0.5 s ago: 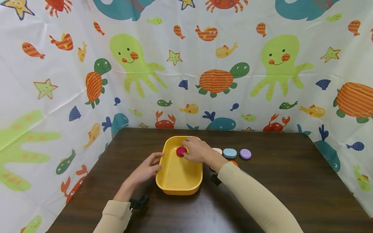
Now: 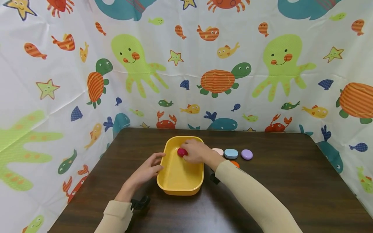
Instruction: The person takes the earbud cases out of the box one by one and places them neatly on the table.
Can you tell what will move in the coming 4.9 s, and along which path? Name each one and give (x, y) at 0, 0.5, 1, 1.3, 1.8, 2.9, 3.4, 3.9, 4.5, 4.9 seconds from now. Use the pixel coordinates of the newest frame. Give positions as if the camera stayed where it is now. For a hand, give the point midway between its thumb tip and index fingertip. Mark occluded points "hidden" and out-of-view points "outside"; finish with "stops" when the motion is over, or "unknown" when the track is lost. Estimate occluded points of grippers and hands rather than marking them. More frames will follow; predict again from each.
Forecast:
round magenta earbud case: (182, 152) (181, 154) (181, 156) (182, 158) (181, 162) (180, 165) (183, 164) (188, 163) (194, 163) (201, 163)
right hand: (171, 152) (168, 156) (168, 158) (169, 160) (170, 164) (168, 167) (170, 166) (174, 165) (181, 165) (187, 164)

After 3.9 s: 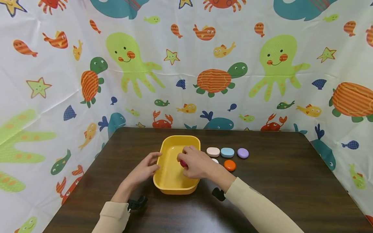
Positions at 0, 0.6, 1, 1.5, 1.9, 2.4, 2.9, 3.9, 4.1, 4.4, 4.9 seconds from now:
round magenta earbud case: (184, 163) (191, 163) (197, 162) (207, 162) (215, 160) (227, 159) (236, 158) (245, 163) stops
right hand: (171, 165) (177, 164) (183, 164) (193, 163) (200, 161) (211, 160) (220, 159) (229, 164) stops

